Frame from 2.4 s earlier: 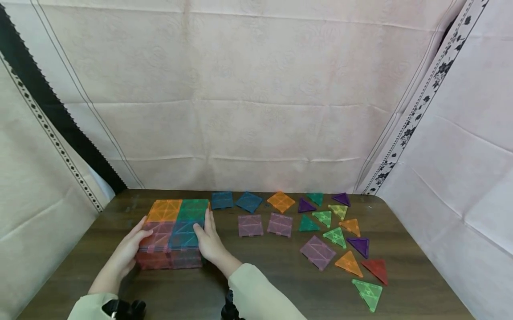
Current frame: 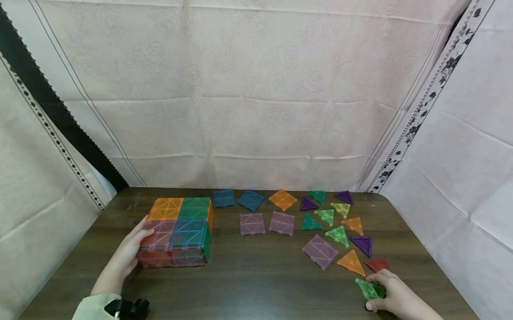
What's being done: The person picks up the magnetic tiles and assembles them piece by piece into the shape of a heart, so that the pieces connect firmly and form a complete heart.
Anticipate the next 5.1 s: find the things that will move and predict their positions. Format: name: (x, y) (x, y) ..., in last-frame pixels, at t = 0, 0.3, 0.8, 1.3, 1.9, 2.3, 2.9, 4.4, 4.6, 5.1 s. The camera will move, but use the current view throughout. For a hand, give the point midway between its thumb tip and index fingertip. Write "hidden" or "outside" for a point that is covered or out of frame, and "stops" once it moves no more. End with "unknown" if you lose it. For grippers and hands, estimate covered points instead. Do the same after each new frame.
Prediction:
light green triangle tile: (370, 291) (370, 294) (369, 294) (319, 264) (271, 259) (265, 267) (256, 261) (252, 257) (252, 258) (252, 262)
orange triangle tile: (351, 262) (351, 262) (351, 262) (351, 262) (351, 262) (351, 262) (351, 262) (351, 261) (349, 255) (310, 243)
left hand: (149, 221) (148, 221) (143, 211) (203, 214) (260, 256) (261, 266) (252, 261) (247, 255) (248, 256) (251, 258)
right hand: (363, 291) (364, 294) (358, 286) (313, 256) (267, 252) (260, 260) (324, 234) (346, 260) (344, 254) (304, 244)

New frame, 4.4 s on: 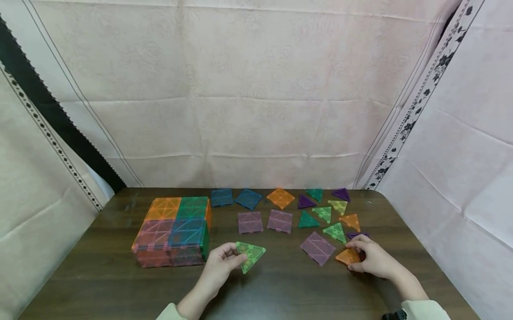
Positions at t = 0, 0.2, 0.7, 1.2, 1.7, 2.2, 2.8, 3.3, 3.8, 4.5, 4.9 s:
light green triangle tile: (250, 255) (251, 256) (250, 259) (255, 265) (254, 268) (249, 274) (244, 269) stops
orange triangle tile: (348, 257) (346, 251) (307, 240) (272, 253) (266, 254) (261, 258) (257, 253) (255, 252) stops
red triangle tile: (377, 264) (377, 264) (377, 264) (377, 264) (377, 264) (377, 264) (377, 264) (377, 264) (377, 264) (375, 265) (365, 260)
left hand: (246, 253) (247, 255) (249, 256) (254, 261) (254, 264) (253, 263) (248, 257) (245, 257) stops
right hand: (344, 257) (341, 251) (302, 241) (267, 253) (263, 254) (257, 258) (286, 250) (352, 247) (370, 258) (368, 263) (357, 256)

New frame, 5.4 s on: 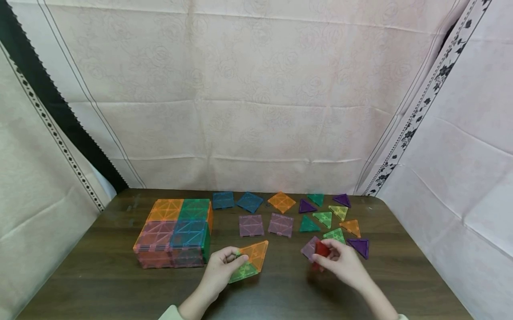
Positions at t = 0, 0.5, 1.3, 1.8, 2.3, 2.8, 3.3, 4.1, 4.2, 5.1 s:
light green triangle tile: (243, 270) (247, 272) (246, 271) (238, 265) (233, 265) (233, 264) (229, 260) (229, 260) (229, 260) (224, 260)
orange triangle tile: (256, 253) (260, 256) (258, 257) (250, 259) (245, 258) (246, 257) (240, 252) stops
red triangle tile: (321, 252) (285, 257) (274, 259) (263, 260) (258, 258) (260, 259) (254, 252) stops
purple triangle tile: (362, 246) (362, 246) (362, 246) (362, 246) (362, 246) (362, 246) (361, 245) (360, 244) (359, 243) (317, 235)
left hand: (246, 258) (250, 260) (250, 260) (244, 260) (239, 261) (238, 261) (233, 258) (233, 257) (234, 256) (241, 244)
right hand: (314, 252) (277, 256) (268, 257) (257, 260) (251, 257) (266, 249) (324, 233) (358, 244) (358, 245) (315, 236)

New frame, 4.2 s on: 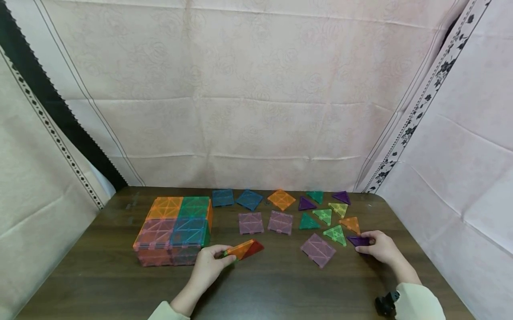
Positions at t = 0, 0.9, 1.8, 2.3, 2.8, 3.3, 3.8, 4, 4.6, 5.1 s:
purple triangle tile: (359, 241) (317, 233) (264, 279) (261, 279) (259, 276) stops
light green triangle tile: (335, 234) (335, 234) (335, 234) (335, 234) (335, 234) (335, 234) (334, 234) (335, 234) (337, 231) (304, 236)
left hand: (234, 254) (241, 242) (261, 269) (260, 272) (258, 269) stops
right hand: (357, 242) (315, 233) (257, 279) (258, 276) (302, 231) (331, 228) (329, 232) (329, 233) (331, 230) (296, 235)

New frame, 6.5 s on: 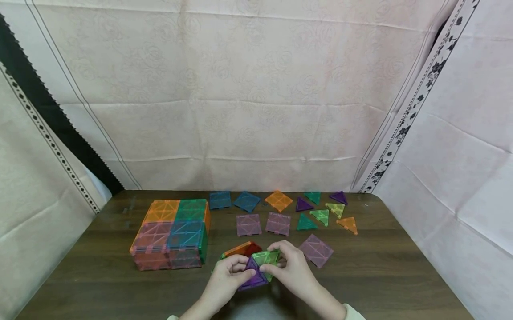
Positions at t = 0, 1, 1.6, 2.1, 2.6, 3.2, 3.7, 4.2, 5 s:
teal green triangle tile: (305, 223) (305, 223) (305, 223) (305, 223) (304, 221) (304, 220) (305, 221) (302, 223) (276, 264)
left hand: (254, 267) (250, 266) (248, 262) (248, 262) (248, 263) (248, 263) (249, 264) (245, 260) (250, 266)
right hand: (261, 261) (256, 262) (283, 228) (298, 215) (298, 220) (300, 220) (302, 219) (303, 217) (275, 259)

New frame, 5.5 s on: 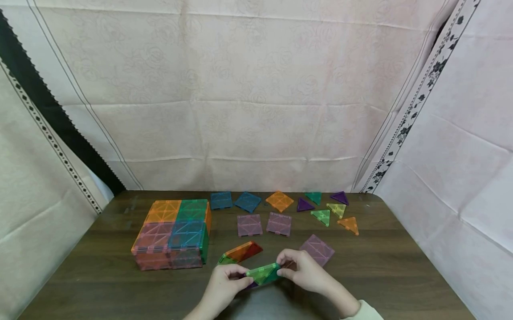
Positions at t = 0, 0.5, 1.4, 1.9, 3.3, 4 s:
light green triangle tile: (261, 274) (258, 280) (259, 280) (259, 279) (259, 287) (263, 295)
teal green triangle tile: (273, 275) (271, 279) (274, 277) (275, 277) (273, 288) hidden
translucent pink-purple square tile: (317, 250) (317, 250) (314, 247) (314, 247) (267, 263) (265, 274)
left hand: (252, 278) (249, 289) (250, 289) (250, 289) (253, 294) (255, 296)
right hand: (275, 271) (271, 276) (310, 246) (313, 250) (263, 261) (262, 273)

